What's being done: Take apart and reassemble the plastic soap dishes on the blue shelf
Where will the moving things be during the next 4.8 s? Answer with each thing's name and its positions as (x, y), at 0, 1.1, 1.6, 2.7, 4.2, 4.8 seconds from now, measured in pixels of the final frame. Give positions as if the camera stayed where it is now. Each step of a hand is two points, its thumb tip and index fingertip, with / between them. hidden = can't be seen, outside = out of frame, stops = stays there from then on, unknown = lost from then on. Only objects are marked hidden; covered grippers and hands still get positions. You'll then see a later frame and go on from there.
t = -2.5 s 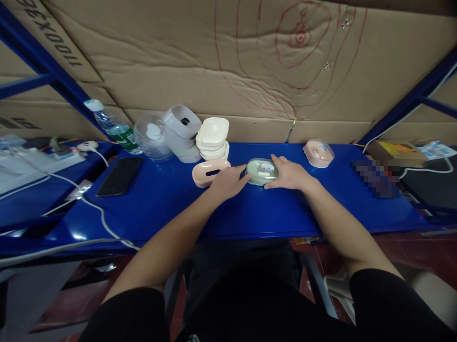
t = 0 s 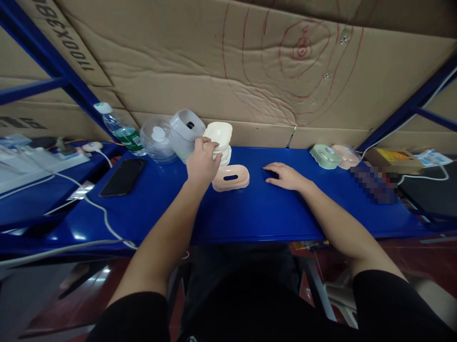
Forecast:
pink slotted soap tray: (231, 178) (238, 177) (237, 167) (259, 183) (255, 182) (256, 192)
cream soap dish base: (218, 135) (266, 178) (259, 187) (262, 193) (255, 194) (257, 195)
gray slotted soap tray: (188, 124) (188, 124) (188, 124) (188, 124) (249, 141) (258, 176)
left hand: (220, 155)/(219, 146) (240, 191)/(238, 167) (240, 180)/(236, 159) (254, 198)/(258, 175) (236, 163)/(224, 146) (247, 192)/(246, 172)
right hand: (266, 180)/(261, 169) (268, 196)/(263, 167) (261, 197)/(260, 157) (264, 200)/(256, 167) (267, 183)/(280, 138) (266, 191)/(261, 160)

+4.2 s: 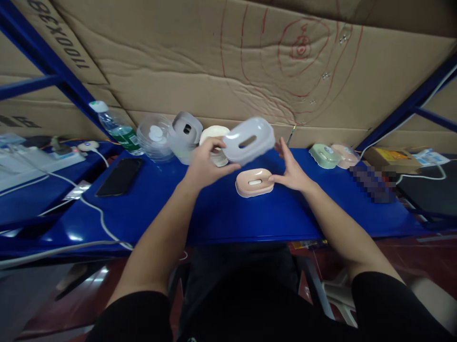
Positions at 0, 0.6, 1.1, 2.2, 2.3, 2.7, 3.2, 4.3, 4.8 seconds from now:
pink slotted soap tray: (254, 181) (255, 191) (255, 181) stops
gray slotted soap tray: (248, 141) (257, 175) (213, 118) (212, 133) stops
clear soap dish lid: (155, 132) (155, 132) (155, 132) (154, 133) (153, 132) (127, 117) (245, 157) (255, 177) (255, 175)
left hand: (235, 163)/(223, 145) (246, 192)/(245, 171) (218, 146)/(201, 132) (178, 142)/(156, 134) (178, 142)/(146, 130) (159, 131)/(103, 115) (236, 155)/(238, 149) (249, 193)/(255, 169) (248, 189)/(253, 167)
right hand: (266, 182)/(279, 137) (265, 191)/(260, 159) (263, 185)/(265, 150) (263, 182)/(261, 155) (263, 183)/(261, 155) (263, 182)/(263, 153) (280, 171)/(267, 147) (267, 190)/(257, 168) (264, 188)/(256, 167)

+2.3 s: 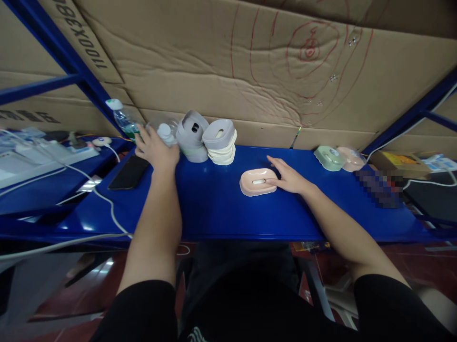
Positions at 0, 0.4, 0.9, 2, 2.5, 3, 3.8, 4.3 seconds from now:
pink slotted soap tray: (258, 181) (258, 181) (258, 180) (259, 181) (258, 179) (287, 158) (310, 155) (311, 158)
clear soap dish lid: (163, 130) (141, 115) (251, 156) (260, 176) (259, 174) (287, 155) (310, 152) (312, 154)
left hand: (185, 140)/(156, 128) (168, 129)/(118, 112) (241, 154)/(243, 148) (253, 192)/(259, 169) (251, 189)/(257, 167) (252, 179)/(254, 161) (227, 148)/(219, 136) (226, 146)/(225, 139)
right hand: (266, 183)/(266, 155) (267, 182)/(267, 153) (284, 171)/(272, 147) (270, 190)/(261, 168) (268, 188)/(260, 166) (285, 168)/(290, 152) (288, 162)/(297, 151) (282, 165)/(289, 152)

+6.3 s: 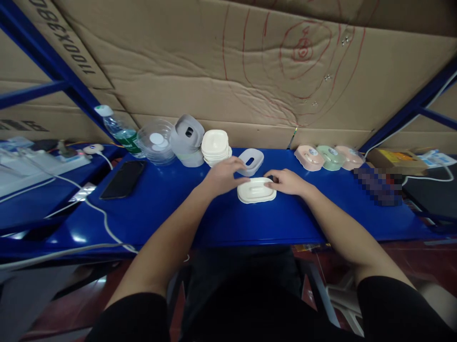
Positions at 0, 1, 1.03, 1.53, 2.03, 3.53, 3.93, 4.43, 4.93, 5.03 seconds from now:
gray slotted soap tray: (250, 161) (255, 179) (257, 183) (257, 185) (253, 182) (256, 183) (255, 183) (257, 182) (255, 178) (255, 178)
clear soap dish lid: (156, 138) (156, 138) (156, 138) (156, 138) (156, 138) (176, 122) (254, 170) (257, 177) (255, 174) (255, 173)
left hand: (245, 181)/(245, 173) (256, 194)/(252, 165) (256, 199)/(254, 167) (255, 201)/(258, 173) (207, 147)/(203, 137) (175, 137)/(162, 124) (245, 175)/(246, 165) (248, 193)/(253, 171) (246, 187)/(250, 166) (246, 187)/(249, 165)
right hand: (266, 185)/(263, 180) (268, 192)/(266, 153) (268, 196)/(263, 157) (262, 204)/(254, 168) (260, 199)/(256, 166) (270, 179)/(271, 146) (268, 186)/(261, 163) (268, 192)/(260, 170) (263, 193)/(259, 169) (263, 192)/(260, 169)

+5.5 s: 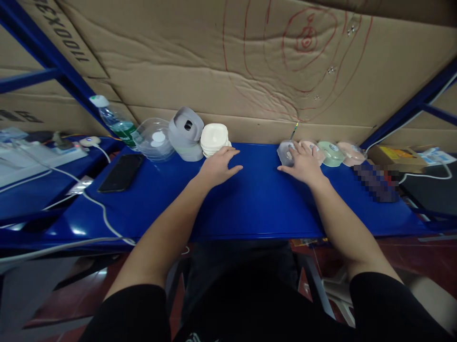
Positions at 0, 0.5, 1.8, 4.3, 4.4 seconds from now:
cream soap dish base: (214, 136) (213, 136) (247, 183) (249, 193) (248, 193)
gray slotted soap tray: (188, 125) (188, 125) (187, 121) (248, 180) (247, 180)
clear soap dish lid: (155, 137) (155, 137) (155, 137) hidden (143, 128)
left hand: (240, 167)/(240, 152) (218, 153)/(219, 144) (195, 140)/(185, 134) unknown
right hand: (277, 167)/(285, 147) (270, 172)/(275, 152) (259, 195)/(251, 175) (259, 195)/(253, 164) (259, 195)/(253, 164)

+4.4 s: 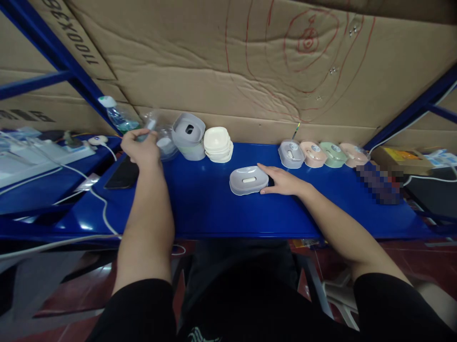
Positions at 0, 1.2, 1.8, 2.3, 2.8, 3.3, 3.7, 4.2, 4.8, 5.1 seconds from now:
gray slotted soap tray: (248, 180) (248, 180) (253, 171) (270, 155) stops
clear soap dish lid: (149, 127) (247, 174) (253, 166) (270, 151) stops
cream soap dish base: (217, 139) (217, 139) (217, 139) (217, 139) (217, 138) (239, 184) (242, 181) (242, 180) (241, 186) (241, 186)
gray slotted soap tray: (189, 128) (189, 128) (189, 128) (189, 128) (189, 128) (189, 128) (190, 128) (185, 102) (252, 161) (245, 173)
left hand: (159, 133)/(155, 137) (238, 166)/(235, 176) (246, 166)/(239, 183) (234, 155)/(231, 156) (221, 152)/(220, 146) (236, 181)/(222, 185) (200, 141)/(193, 132) (189, 129)/(183, 129) (231, 144)/(238, 166) (235, 159)/(233, 174)
right hand: (260, 195)/(254, 164) (259, 193)/(254, 162) (264, 176)/(254, 159) (268, 172)/(263, 161) (264, 177)/(261, 161) (259, 185)/(252, 165) (255, 194)/(251, 189) (256, 187)/(249, 166) (260, 177)/(267, 145) (252, 186)/(255, 166)

